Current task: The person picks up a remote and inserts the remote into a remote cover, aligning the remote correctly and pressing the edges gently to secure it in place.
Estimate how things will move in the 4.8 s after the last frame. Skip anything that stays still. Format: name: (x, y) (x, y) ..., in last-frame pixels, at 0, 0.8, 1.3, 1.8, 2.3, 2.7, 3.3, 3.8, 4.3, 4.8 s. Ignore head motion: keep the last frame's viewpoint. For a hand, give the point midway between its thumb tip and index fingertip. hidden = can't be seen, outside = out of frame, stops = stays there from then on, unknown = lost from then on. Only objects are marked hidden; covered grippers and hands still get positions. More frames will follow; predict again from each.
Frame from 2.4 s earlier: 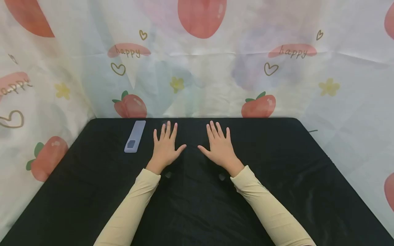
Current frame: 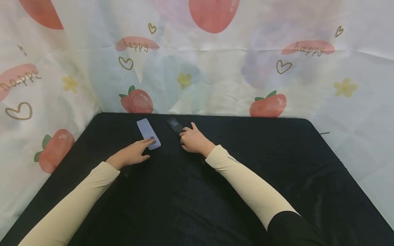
translucent lavender remote cover: (148, 134) (149, 136) (150, 141) (152, 143) (156, 145) stops
black remote control: (179, 131) (182, 131) (184, 131) (186, 130) (194, 126) (196, 125) (194, 139) (189, 142) (189, 140) (189, 146)
left hand: (159, 147) (158, 138) (162, 143) (163, 144) (168, 145) stops
right hand: (189, 144) (192, 142) (194, 133) (198, 132) (207, 129) (208, 127) (207, 138) (202, 140) (202, 140) (201, 143)

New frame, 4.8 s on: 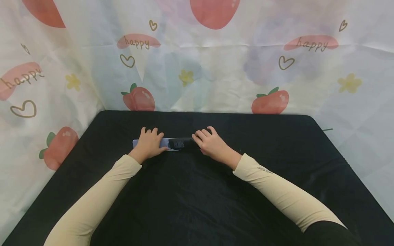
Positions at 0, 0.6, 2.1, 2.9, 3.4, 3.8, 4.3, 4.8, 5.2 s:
translucent lavender remote cover: (158, 144) (158, 145) (158, 144) (156, 141) (161, 143) (162, 140) (161, 141) (162, 141) (165, 142)
black remote control: (190, 143) (191, 143) (193, 145) (193, 145) (194, 146) (197, 142) stops
left hand: (173, 142) (177, 139) (178, 141) (182, 144) (186, 146) (185, 140) (182, 140) (185, 139) (188, 139)

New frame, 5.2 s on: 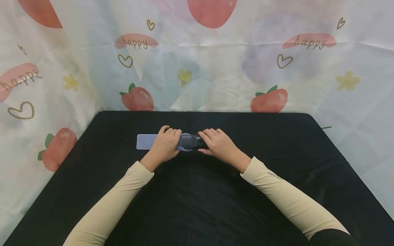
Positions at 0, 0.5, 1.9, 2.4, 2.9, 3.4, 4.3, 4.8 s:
translucent lavender remote cover: (164, 142) (168, 137) (173, 132) (176, 138) (173, 132) (176, 119) (183, 114) (182, 117)
black remote control: (197, 141) (200, 139) (204, 135) (206, 140) (203, 143) (201, 134) (198, 132) (196, 130)
left hand: (187, 138) (180, 134) (188, 127) (194, 138) (189, 133) (188, 118) (193, 130) (195, 135)
right hand: (206, 141) (209, 139) (213, 136) (217, 136) (213, 145) (213, 138) (211, 140) (209, 139)

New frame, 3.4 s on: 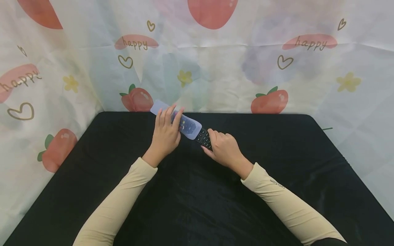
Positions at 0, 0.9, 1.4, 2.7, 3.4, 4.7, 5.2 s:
translucent lavender remote cover: (176, 120) (183, 115) (182, 118) (186, 120) (194, 93) (197, 117) (191, 144)
black remote control: (201, 135) (198, 133) (196, 131) (200, 133) (204, 109) (205, 126) (205, 148)
left hand: (188, 119) (193, 131) (194, 136) (211, 127) (202, 115) (207, 135) (204, 134)
right hand: (213, 139) (211, 141) (209, 140) (213, 138) (218, 119) (219, 136) (221, 150)

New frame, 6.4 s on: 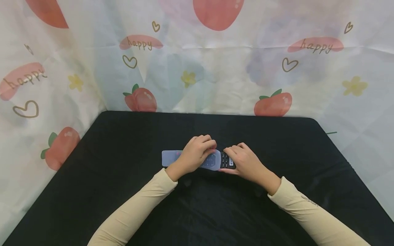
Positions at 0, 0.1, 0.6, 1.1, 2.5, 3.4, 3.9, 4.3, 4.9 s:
translucent lavender remote cover: (191, 159) (192, 159) (191, 158) (205, 131) (202, 132) (194, 160) (193, 160) (199, 142) (208, 121)
black remote control: (207, 160) (207, 160) (204, 159) (215, 136) (213, 138) (207, 164) (204, 163) (210, 147) (214, 129)
left hand: (223, 150) (223, 150) (226, 151) (214, 148) (216, 149) (227, 155) (229, 156) (224, 140) (213, 136)
right hand: (229, 162) (228, 161) (225, 161) (238, 147) (232, 149) (229, 166) (228, 167) (233, 153) (231, 146)

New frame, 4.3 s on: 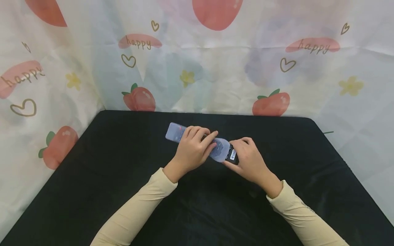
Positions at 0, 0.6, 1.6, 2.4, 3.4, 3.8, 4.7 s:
translucent lavender remote cover: (198, 141) (207, 120) (205, 124) (201, 138) (199, 141) (202, 136) (200, 133)
black remote control: (209, 146) (213, 129) (212, 131) (216, 141) stops
left hand: (223, 139) (212, 135) (215, 142) (212, 135) (213, 140) (216, 143) (216, 144)
right hand: (232, 152) (230, 145) (231, 144) (240, 143) (234, 146) (238, 145) (232, 146)

